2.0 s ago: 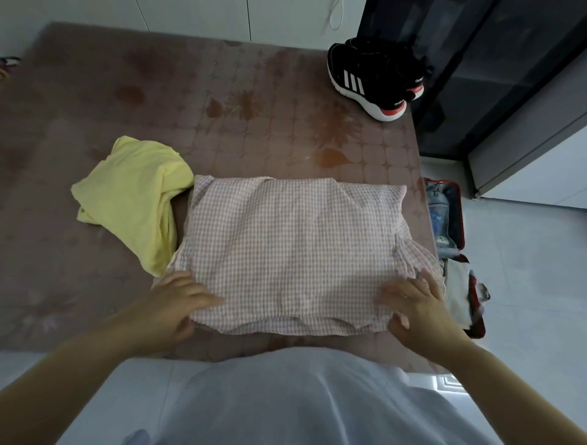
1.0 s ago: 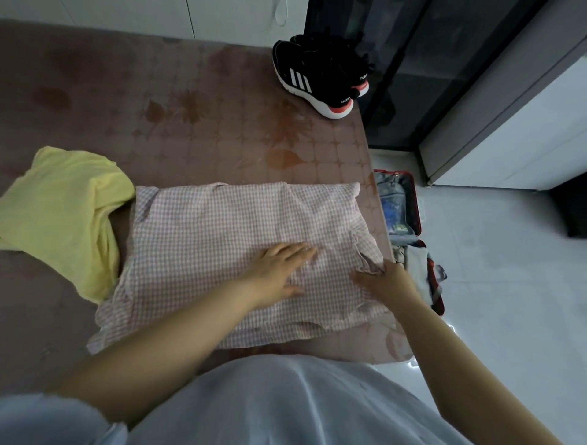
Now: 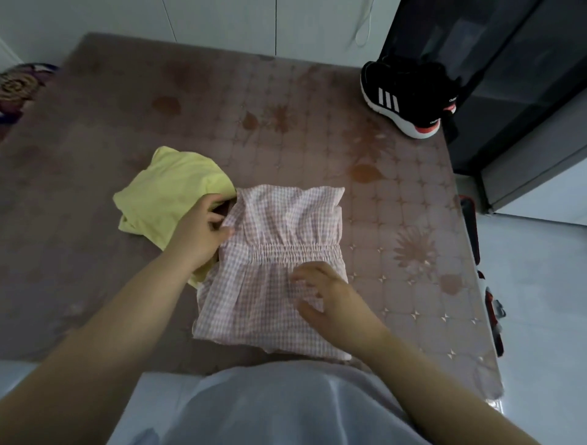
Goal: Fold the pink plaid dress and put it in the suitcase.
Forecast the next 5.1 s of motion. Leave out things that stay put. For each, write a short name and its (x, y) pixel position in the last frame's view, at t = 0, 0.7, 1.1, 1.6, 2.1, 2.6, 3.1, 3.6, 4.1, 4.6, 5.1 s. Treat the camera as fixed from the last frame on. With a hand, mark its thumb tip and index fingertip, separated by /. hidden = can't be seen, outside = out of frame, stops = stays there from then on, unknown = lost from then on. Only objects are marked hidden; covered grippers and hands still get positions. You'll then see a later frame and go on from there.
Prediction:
pink plaid dress: (273, 268) (342, 256) (347, 260) (345, 262) (344, 258) (351, 227) (348, 231) (345, 237) (474, 272) (523, 334) (410, 312)
left hand: (235, 227)/(224, 195) (301, 195)/(295, 177) (308, 301)/(337, 279) (288, 292)/(313, 282) (281, 300)/(309, 285) (307, 202)/(307, 200) (301, 200)/(290, 209) (318, 222)/(291, 224) (448, 254)/(428, 249) (487, 314)/(464, 319) (397, 299)/(383, 301)
right hand: (296, 298)/(286, 274) (388, 294)/(395, 283) (434, 334)/(400, 290) (407, 300)/(394, 303) (402, 304)/(382, 298) (418, 216)/(409, 224) (389, 231)/(399, 237) (379, 239)/(402, 244) (519, 280)/(519, 292) (555, 333)/(549, 337) (429, 317)/(427, 313)

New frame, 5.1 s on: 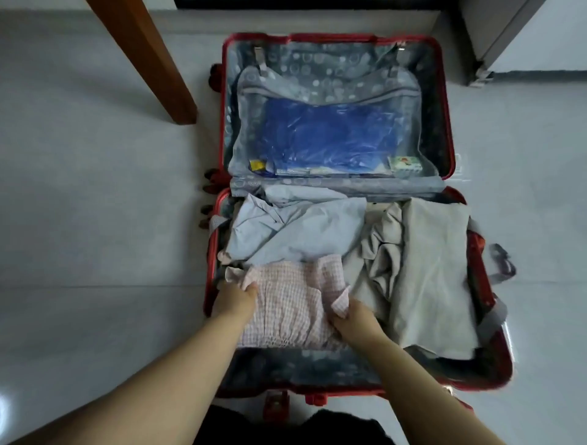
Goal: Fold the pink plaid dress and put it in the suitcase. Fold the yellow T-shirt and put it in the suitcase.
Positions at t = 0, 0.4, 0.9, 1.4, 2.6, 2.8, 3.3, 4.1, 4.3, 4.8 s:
pink plaid dress: (289, 303) (291, 305) (290, 308) (259, 344) hidden hidden hidden hidden hidden hidden
left hand: (251, 281)/(228, 286) (275, 318)/(280, 308) (281, 303)/(273, 280) (254, 407)/(235, 311) unknown
right hand: (330, 311)/(332, 299) (319, 316)/(330, 290) (308, 301)/(311, 286) (350, 396)/(346, 291) unknown

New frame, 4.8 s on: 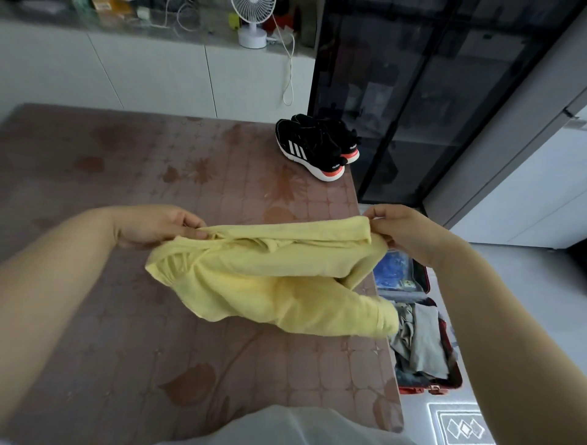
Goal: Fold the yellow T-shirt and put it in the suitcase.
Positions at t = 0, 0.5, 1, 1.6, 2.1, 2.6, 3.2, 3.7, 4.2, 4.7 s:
yellow T-shirt: (280, 275) (265, 284) (269, 277) (258, 266) (278, 243) (279, 255) (258, 288) (260, 290) (265, 273) (259, 264)
left hand: (216, 242)/(211, 254) (201, 252)/(190, 232) (188, 245)/(186, 243) (184, 226)/(184, 204) (233, 147)/(222, 132) (191, 245)/(188, 234) (146, 341)/(147, 291) (210, 221)/(204, 199) (197, 172)/(193, 170) (193, 249)/(193, 223)
right hand: (362, 226)/(358, 230) (316, 274)/(324, 276) (335, 245)/(338, 234) (304, 306)/(314, 297) (359, 190)/(357, 192) (304, 350)/(303, 319) (333, 344)/(315, 349) (333, 237)/(345, 221) (346, 183)/(347, 184) (317, 272)/(312, 266)

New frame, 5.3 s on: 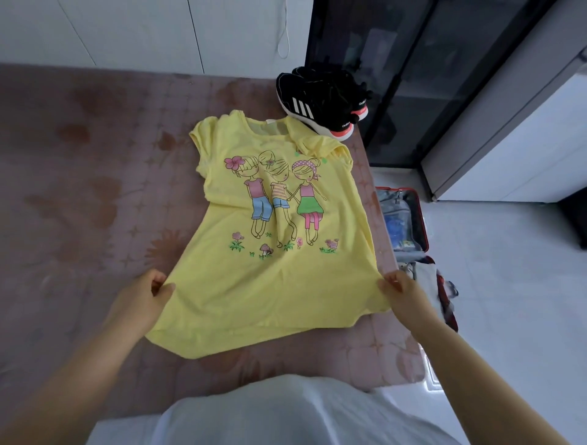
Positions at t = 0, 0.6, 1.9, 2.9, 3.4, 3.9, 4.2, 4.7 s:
yellow T-shirt: (275, 240) (280, 238) (277, 239) (273, 210) (282, 268) (283, 277) (281, 276) (277, 258)
left hand: (172, 283)/(165, 283) (161, 290)/(145, 308) (216, 152)/(207, 136) (192, 124)/(191, 124) (188, 326)/(194, 305) (197, 213)/(214, 206) (209, 218)/(213, 209) (182, 182)/(183, 182)
right hand: (378, 280)/(380, 286) (397, 274)/(398, 275) (317, 176)/(325, 159) (368, 147)/(359, 138) (383, 291)/(373, 293) (349, 219)/(342, 206) (340, 208)/(346, 208) (363, 194)/(362, 196)

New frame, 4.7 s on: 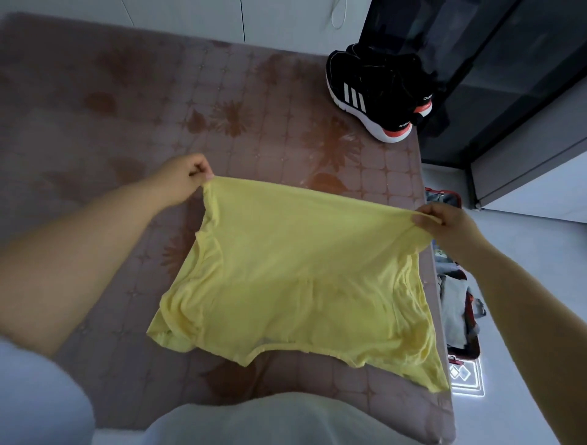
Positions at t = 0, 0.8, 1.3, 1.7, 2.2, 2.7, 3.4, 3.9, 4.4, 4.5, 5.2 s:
yellow T-shirt: (303, 280) (305, 265) (300, 257) (277, 255) (262, 262) (259, 259) (240, 250) (240, 257) (248, 256) (250, 255) (262, 260)
left hand: (208, 177)/(209, 178) (235, 167)/(228, 155) (345, 300)/(354, 269) (351, 269)/(334, 260) (269, 289)/(260, 254) (253, 297)/(254, 249) (170, 275)/(161, 246) (164, 285)/(173, 248) (245, 273)/(260, 245) (249, 265)/(261, 241) (307, 220)/(311, 221)
right hand: (414, 217)/(412, 219) (398, 240)/(422, 224) (402, 330)/(418, 330) (322, 316)/(324, 274) (311, 225)/(309, 222) (296, 197)/(300, 193) (262, 292)/(270, 281) (281, 325)/(285, 320) (286, 323)/(291, 322) (289, 320)/(292, 317) (315, 349)/(321, 345)

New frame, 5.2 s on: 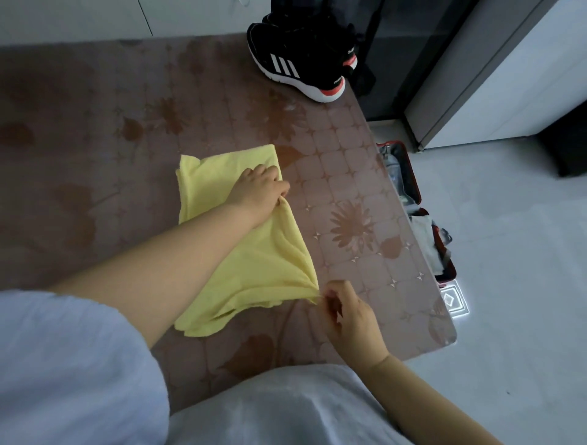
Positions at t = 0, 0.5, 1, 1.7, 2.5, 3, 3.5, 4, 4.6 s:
yellow T-shirt: (246, 240) (243, 234) (242, 246) (254, 269) (247, 222) (245, 222) (245, 223) (259, 263) (260, 265)
left hand: (276, 193)/(281, 193) (237, 312)/(245, 266) (197, 327)/(201, 320) (191, 351)/(203, 341) (195, 216)/(175, 207) (228, 233)/(219, 202) (224, 279)/(212, 234) (218, 256)/(208, 244) (221, 261)/(190, 262)
right hand: (321, 301)/(325, 295) (309, 307)/(298, 300) (327, 283)/(300, 278) (339, 286)/(327, 295) (289, 206)/(297, 185) (285, 205)/(275, 183) (289, 254)/(280, 238) (308, 234)/(306, 231) (290, 258)/(313, 247)

